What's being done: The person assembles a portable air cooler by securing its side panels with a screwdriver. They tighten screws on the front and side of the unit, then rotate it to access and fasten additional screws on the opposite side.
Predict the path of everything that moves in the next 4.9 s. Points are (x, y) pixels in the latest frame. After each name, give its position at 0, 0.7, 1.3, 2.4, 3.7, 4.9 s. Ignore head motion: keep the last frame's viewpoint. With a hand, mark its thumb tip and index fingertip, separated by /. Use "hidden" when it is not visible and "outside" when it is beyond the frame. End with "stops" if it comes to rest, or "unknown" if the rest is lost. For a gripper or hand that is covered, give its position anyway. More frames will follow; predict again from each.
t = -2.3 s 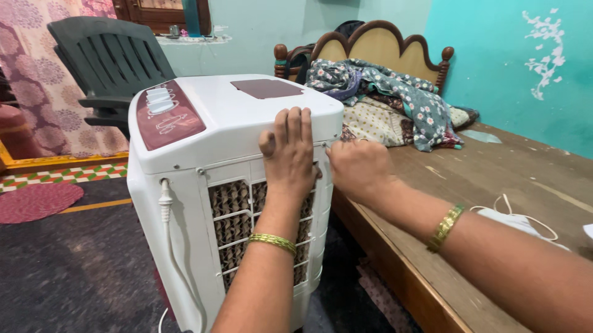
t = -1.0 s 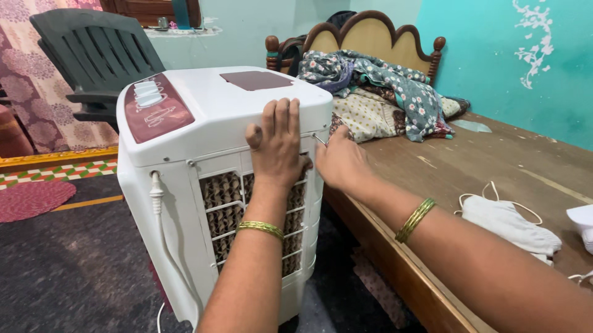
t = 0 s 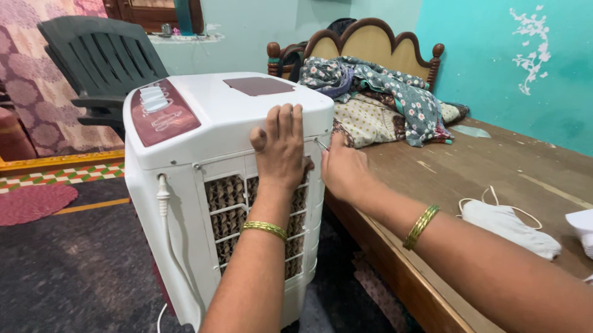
white and maroon air cooler: (229, 188) (230, 185) (235, 192) (215, 204) stops
small pink-handled screwdriver: (325, 146) (320, 143) (321, 163) (211, 184) (206, 184) (225, 172)
left hand: (305, 165)/(294, 106) (295, 157)/(299, 107) (293, 172)/(286, 111) (207, 179)/(155, 142) (208, 182)/(158, 143) (209, 180)/(176, 149)
right hand: (324, 149)/(336, 146) (324, 144)/(330, 153) (329, 160)/(320, 176) (211, 193)/(220, 190) (209, 194)/(215, 185) (228, 166)/(229, 190)

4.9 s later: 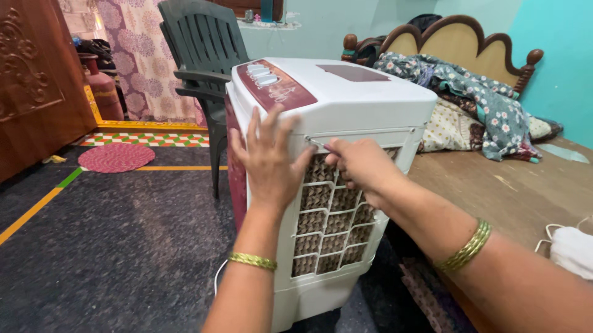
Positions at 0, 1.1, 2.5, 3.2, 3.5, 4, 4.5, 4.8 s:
small pink-handled screwdriver: (327, 146) (315, 144) (312, 150) (313, 147) (311, 147) (305, 150) (320, 144) (310, 149)
left hand: (314, 151)/(296, 117) (313, 148)/(308, 143) (312, 156)/(310, 146) (309, 160)/(307, 144) (303, 152)/(305, 143) (301, 165)/(244, 124) (304, 167)/(249, 134) (288, 158)/(248, 135)
right hand: (331, 141)/(328, 164) (319, 151)/(332, 148) (316, 145)/(329, 168) (317, 148)/(321, 166) (314, 157)/(325, 161) (313, 149)/(323, 160) (325, 152)/(334, 151) (329, 161)/(331, 155)

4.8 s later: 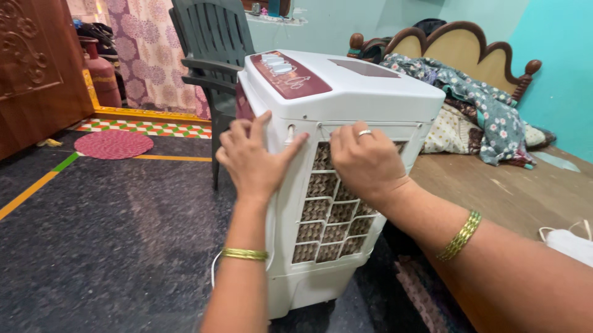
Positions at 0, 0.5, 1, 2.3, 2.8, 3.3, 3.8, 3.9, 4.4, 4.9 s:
white and maroon air cooler: (324, 166) (321, 162) (305, 162) stops
small pink-handled screwdriver: (327, 135) (326, 133) (347, 131) (347, 130) (348, 136) (346, 130) (346, 131) (345, 135) (352, 133) (351, 133)
left hand: (302, 145)/(265, 120) (310, 143)/(267, 105) (320, 155)/(281, 112) (323, 155)/(294, 124) (325, 153)/(293, 126) (324, 158)/(293, 125) (325, 157)/(293, 125) (328, 157)/(295, 125) (329, 158)/(299, 125) (336, 160)/(299, 125)
right hand: (345, 147)/(347, 141) (329, 142)/(342, 148) (353, 130)/(360, 140) (364, 136)/(370, 138) (355, 133)/(354, 152) (361, 146)/(360, 139) (361, 137)/(366, 137) (354, 139)/(363, 142) (354, 136)/(366, 141) (358, 140)/(364, 141)

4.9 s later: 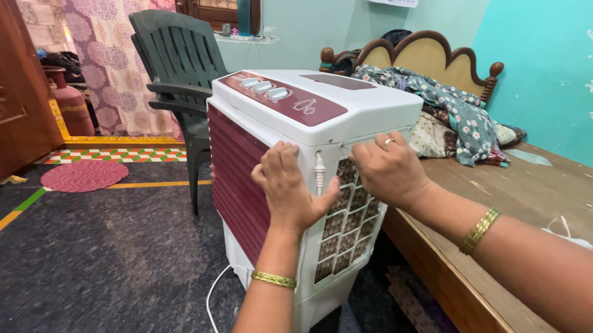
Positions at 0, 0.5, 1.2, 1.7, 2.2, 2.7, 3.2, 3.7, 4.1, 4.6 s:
white and maroon air cooler: (306, 187) (302, 186) (297, 187) (299, 183) (296, 180) (339, 188) (343, 193) (348, 183) (348, 188) (331, 188)
small pink-handled screwdriver: (348, 152) (351, 150) hidden hidden hidden (367, 110) (360, 103) (315, 98) (279, 94) (343, 114)
left hand: (337, 181)/(297, 148) (339, 178)/(295, 148) (284, 177)/(253, 153) (269, 177)/(252, 156) (260, 164)/(227, 140) (259, 170)/(220, 142) (262, 178)/(236, 159) (295, 217)/(251, 169) (285, 209)/(250, 171) (261, 192)/(239, 158)
right hand: (357, 159)/(363, 159) (357, 145)/(354, 159) (274, 96)/(283, 92) (289, 112)/(297, 111) (363, 121)/(358, 124) (372, 111)/(370, 118) (364, 110)/(363, 115) (347, 104)/(338, 99) (281, 98)/(289, 104) (344, 114)/(339, 129)

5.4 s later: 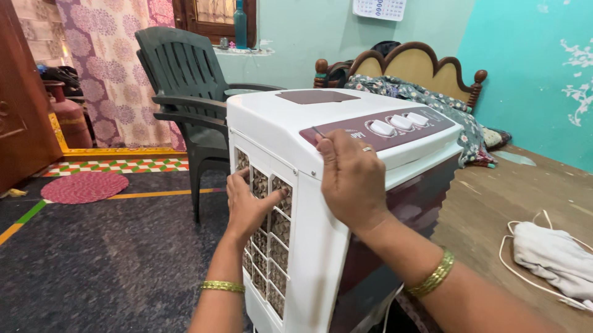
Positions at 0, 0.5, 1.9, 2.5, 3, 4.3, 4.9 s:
white and maroon air cooler: (334, 205) (346, 211) (398, 195) (384, 200) (379, 196) (361, 197) (358, 199)
small pink-handled screwdriver: (322, 135) (395, 149) hidden (491, 180) (462, 180) (445, 170) (456, 169)
left hand: (284, 193)/(245, 171) (316, 215)/(266, 192) (456, 205)/(431, 146) (462, 191)/(443, 140) (456, 186)/(442, 138) (447, 173)/(432, 138) (438, 183)/(434, 138)
right hand: (323, 140)/(328, 148) (401, 154)/(394, 158) (483, 158)/(462, 157) (504, 188)/(487, 188) (471, 186)/(457, 197) (457, 174)/(462, 182) (469, 188)/(467, 169)

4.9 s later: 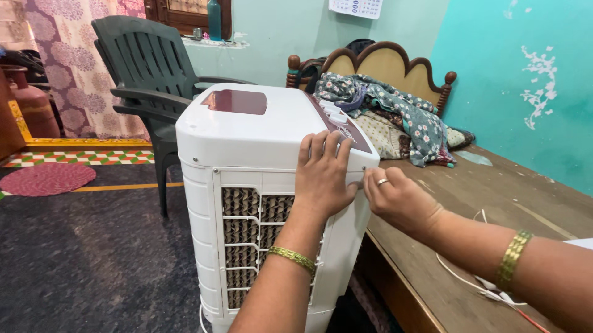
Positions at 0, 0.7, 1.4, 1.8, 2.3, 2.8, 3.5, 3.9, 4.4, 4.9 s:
small pink-handled screwdriver: (366, 171) (387, 166) (377, 171) (378, 169) (374, 179) (383, 172) (378, 181) (383, 180) (381, 176) (379, 175)
left hand: (355, 184)/(348, 140) (360, 188)/(348, 140) (370, 177)/(367, 161) (368, 173)/(366, 168) (366, 186)/(366, 158) (360, 186)/(362, 148) stops
right hand: (377, 190)/(376, 172) (375, 165)/(388, 158) (376, 175)/(388, 169) (405, 152)/(383, 174) (381, 191)/(387, 202) (386, 181)/(384, 178) (388, 187)/(380, 202) (388, 187)/(387, 179) stops

